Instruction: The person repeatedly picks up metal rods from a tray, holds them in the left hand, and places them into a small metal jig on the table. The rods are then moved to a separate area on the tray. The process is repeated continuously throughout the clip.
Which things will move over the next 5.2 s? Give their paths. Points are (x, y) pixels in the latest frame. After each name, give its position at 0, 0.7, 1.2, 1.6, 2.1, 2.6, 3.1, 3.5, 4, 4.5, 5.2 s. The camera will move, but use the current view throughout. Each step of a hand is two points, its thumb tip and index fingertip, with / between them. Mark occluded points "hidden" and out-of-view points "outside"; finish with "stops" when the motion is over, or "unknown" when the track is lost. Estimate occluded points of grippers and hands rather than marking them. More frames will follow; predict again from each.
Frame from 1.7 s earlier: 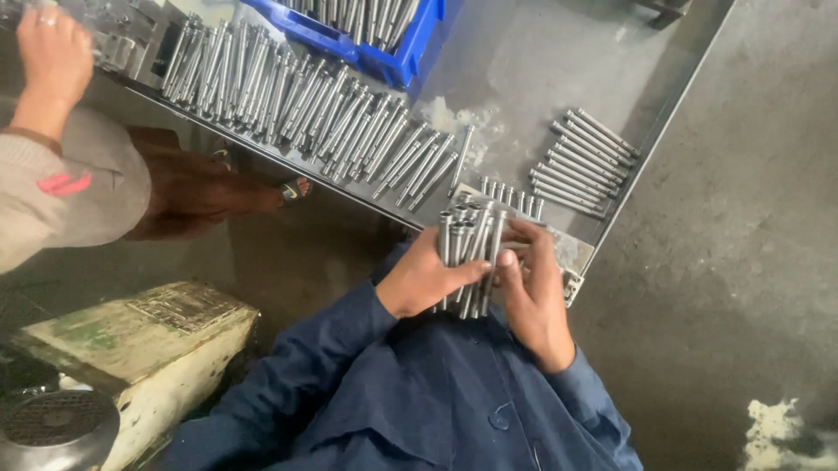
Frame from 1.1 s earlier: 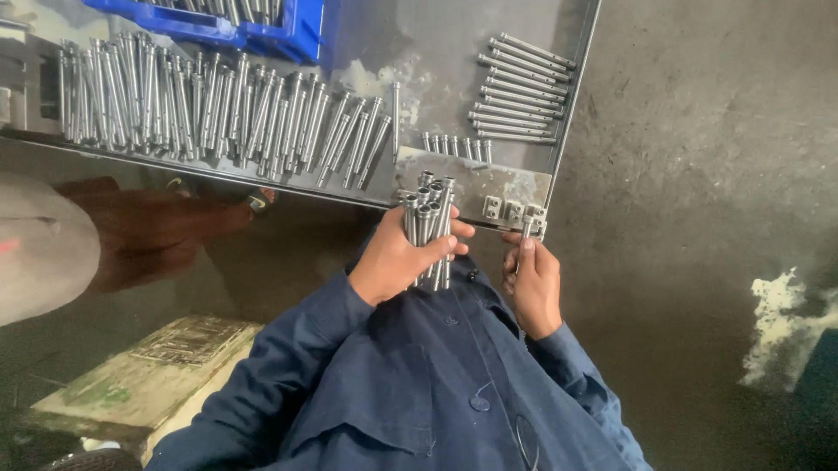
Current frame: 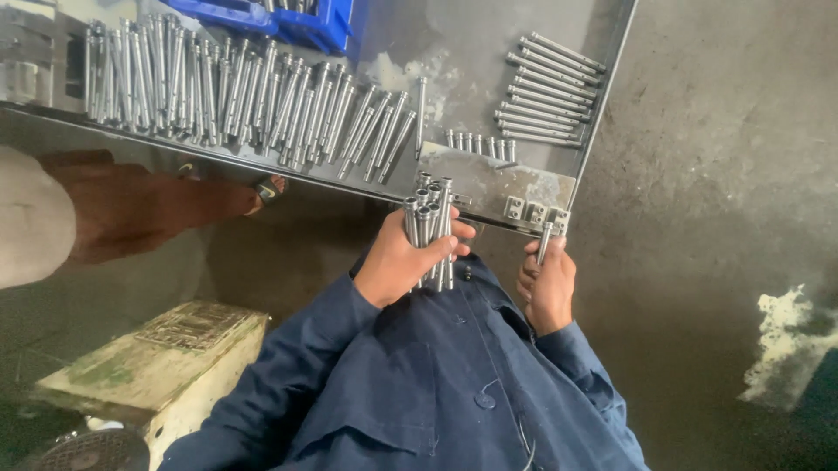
bundle of steel rods: (431, 230) (418, 224) (391, 228) (372, 230) (367, 224) (437, 233) (426, 227) (424, 222) (408, 220) (410, 219) (398, 217)
steel rod: (542, 251) (529, 250) (510, 252) outside hidden hidden hidden hidden hidden hidden hidden
steel rod: hidden hidden hidden hidden hidden (497, 230) (528, 246) (537, 247) (558, 231) (537, 244) (557, 175)
left hand: (456, 241)/(456, 217) (443, 235)/(444, 210) (418, 234)/(416, 208) (398, 228)/(399, 212) (402, 225)/(394, 197) (469, 249)/(459, 224) (463, 238)/(458, 215) (463, 233)/(457, 208) (445, 224)/(441, 202) (448, 224)/(442, 204) (432, 218)/(429, 199)
right hand: (561, 239)/(526, 249) (535, 239)/(510, 252) (490, 245)/(491, 262) (415, 12)/(410, 8) (398, 101)/(401, 77) (491, 221)/(470, 230) (533, 235)/(510, 237) (542, 228)/(516, 238) (565, 222)/(535, 229) (542, 234)/(513, 244) (552, 169)/(547, 168)

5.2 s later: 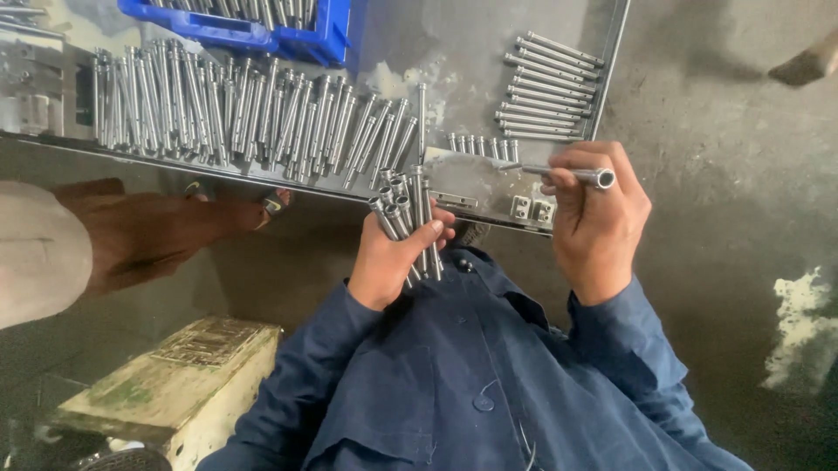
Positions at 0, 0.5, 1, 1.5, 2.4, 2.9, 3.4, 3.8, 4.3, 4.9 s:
bundle of steel rods: (409, 224) (405, 224) (396, 222) (457, 220) (437, 231) (430, 231) (425, 231) (431, 230) (400, 230) (405, 227)
steel rod: (566, 174) (524, 162) outside (558, 34) stops
steel rod: hidden hidden hidden (503, 213) (548, 242) (542, 238) (549, 238) (551, 238) (556, 252) (545, 168)
left hand: (443, 224)/(438, 204) (437, 222)/(429, 203) (429, 220)/(424, 210) (496, 225)/(481, 204) (470, 225)/(468, 217) (462, 224)/(458, 217) (458, 223)/(454, 215) (464, 220)/(459, 212) (431, 218)/(426, 211) (435, 214)/(431, 211)
right hand: (561, 170)/(556, 168) (518, 155)/(525, 161) outside (505, 206)/(489, 185) (555, 230)/(519, 246) (538, 231)/(520, 245) (555, 226)/(522, 246) (565, 223)/(542, 257) (561, 246)/(541, 274) (542, 160)/(540, 163)

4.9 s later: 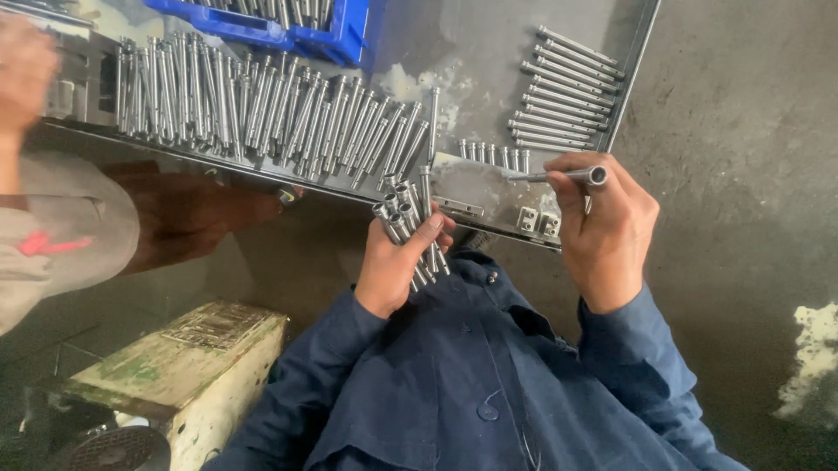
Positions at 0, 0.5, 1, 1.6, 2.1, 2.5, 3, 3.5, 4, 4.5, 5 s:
bundle of steel rods: (411, 226) (397, 228) (397, 228) (482, 235) (449, 224) (445, 224) (158, 334) (257, 290) (386, 232) (385, 230) (375, 218)
steel rod: (557, 177) (544, 176) (592, 8) (598, 32) stops
steel rod: hidden hidden hidden (526, 224) (564, 254) (554, 257) (555, 241) (560, 240) (591, 199) (604, 167) (551, 180)
left hand: (443, 216)/(440, 211) (425, 212)/(420, 205) (424, 216)/(425, 211) (515, 233)/(506, 225) (487, 217)/(484, 204) (482, 214)/(479, 204) (184, 331)/(181, 324) unknown
right hand: (554, 168)/(552, 170) (539, 170)/(537, 171) (586, 13)/(593, 6) (527, 209)/(505, 198) (567, 243)/(542, 238) (560, 240)/(537, 240) (559, 232)/(537, 236) (563, 230)/(542, 233) (586, 216)/(573, 217) (602, 160)/(597, 158) (544, 176)/(553, 176)

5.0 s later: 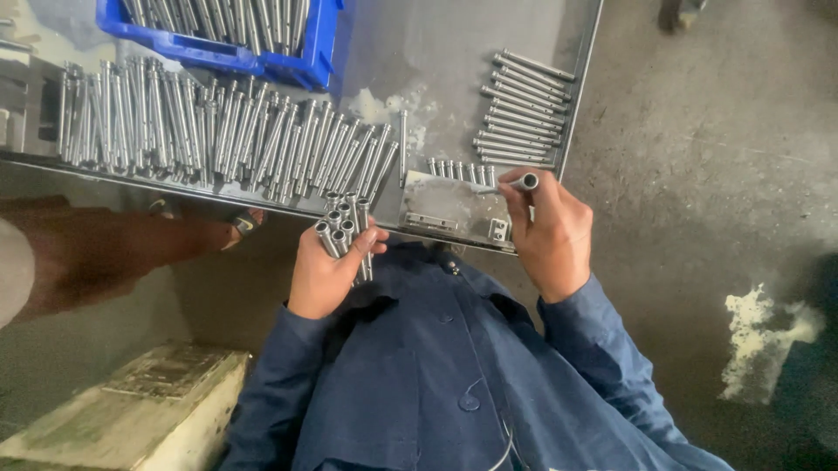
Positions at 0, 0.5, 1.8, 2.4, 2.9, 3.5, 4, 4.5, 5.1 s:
bundle of steel rods: (346, 234) (340, 226) (435, 231) (411, 227) (395, 229) (383, 237) (416, 237) (443, 239) (419, 234)
steel rod: (515, 184) (586, 135) hidden hidden (525, 60) stops
steel rod: hidden hidden (544, 255) (604, 219) (519, 183) (546, 33) (541, 16) stops
steel rod: hidden hidden hidden hidden hidden hidden hidden (512, 249) (532, 252)
left hand: (377, 231)/(374, 225) (368, 218)/(369, 211) (470, 240)/(473, 219) (445, 228)/(447, 208) (427, 228)/(426, 207) (415, 230)/(416, 210) (444, 242)/(447, 208) (473, 248)/(483, 222) (455, 232)/(452, 207)
right hand: (505, 184)/(513, 184) (570, 133)/(557, 129) (527, 247)/(502, 250) (547, 215)/(554, 215) (508, 182)/(520, 177) (536, 35)/(540, 34) (518, 160)/(512, 177) (515, 240)/(491, 253) (535, 247)/(510, 251)

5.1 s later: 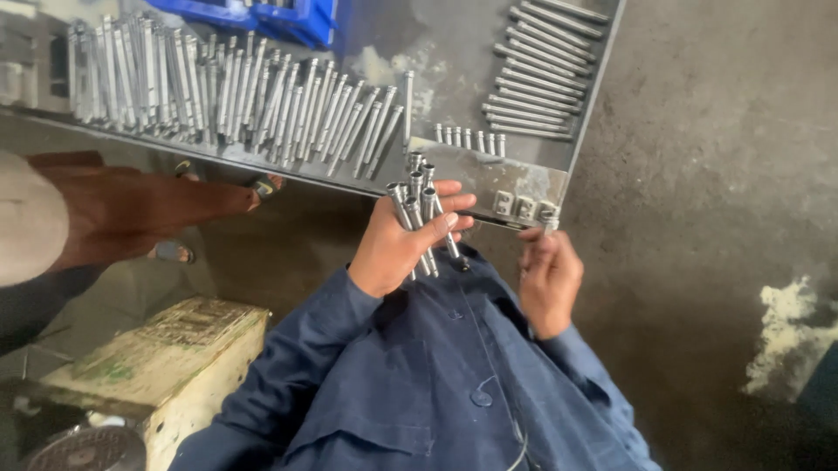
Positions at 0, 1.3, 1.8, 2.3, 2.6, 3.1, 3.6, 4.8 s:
bundle of steel rods: (422, 215) (377, 216) (379, 221) (383, 231) (397, 232) (469, 241) (434, 224) (390, 214)
steel rod: (546, 238) (443, 180) (450, 200) outside (523, 11) stops
steel rod: hidden hidden hidden hidden hidden (534, 244) (523, 255) (607, 116)
left hand: (459, 215)/(459, 187) (403, 207)/(402, 179) (406, 212)/(404, 186) (410, 223)/(411, 198) (426, 229)/(422, 191) (501, 241)/(505, 230) (467, 214)/(470, 198) (411, 200)/(417, 192)
right hand: (549, 234)/(523, 236) (485, 177)/(491, 168) (471, 170)/(478, 163) outside outside/(570, 3) (535, 233)/(506, 239) (530, 241)/(502, 248) (628, 95)/(606, 93)

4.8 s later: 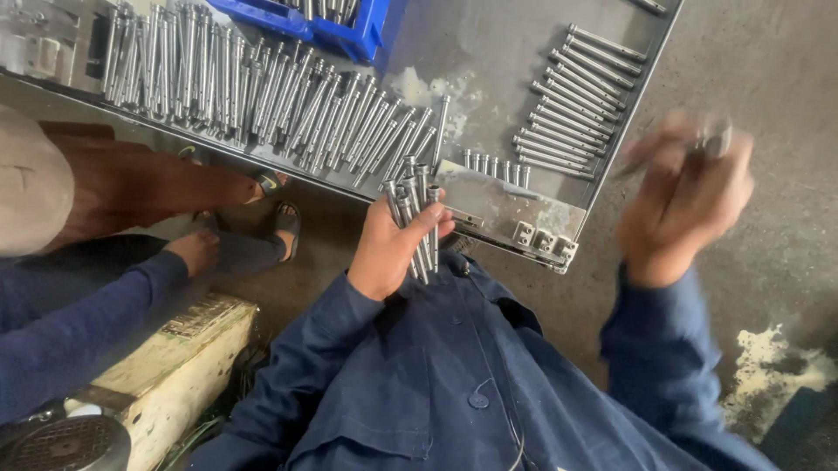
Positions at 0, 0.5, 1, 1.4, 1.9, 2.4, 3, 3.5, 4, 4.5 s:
bundle of steel rods: (415, 217) (426, 227) (491, 248) (460, 228) (446, 221) (427, 219) (418, 218) stops
steel rod: (681, 148) (623, 21) stops
steel rod: hidden hidden (537, 274) (539, 277) (586, 238) (579, 219) (538, 194) (551, 194) (541, 194) (751, 163)
left hand: (439, 206)/(444, 199) (451, 219)/(454, 215) (529, 246)/(523, 240) (497, 220)/(493, 214) (478, 208)/(476, 203) (454, 203)/(454, 198) (443, 198)/(443, 193) stops
right hand: (673, 130)/(647, 125) (613, 36)/(617, 47) (548, 252)/(520, 254) (554, 254)/(527, 254) (588, 231)/(583, 230) (575, 217)/(586, 216) (529, 191)/(536, 191) (545, 170)/(535, 205) (545, 163)/(528, 198) (717, 135)/(698, 133)

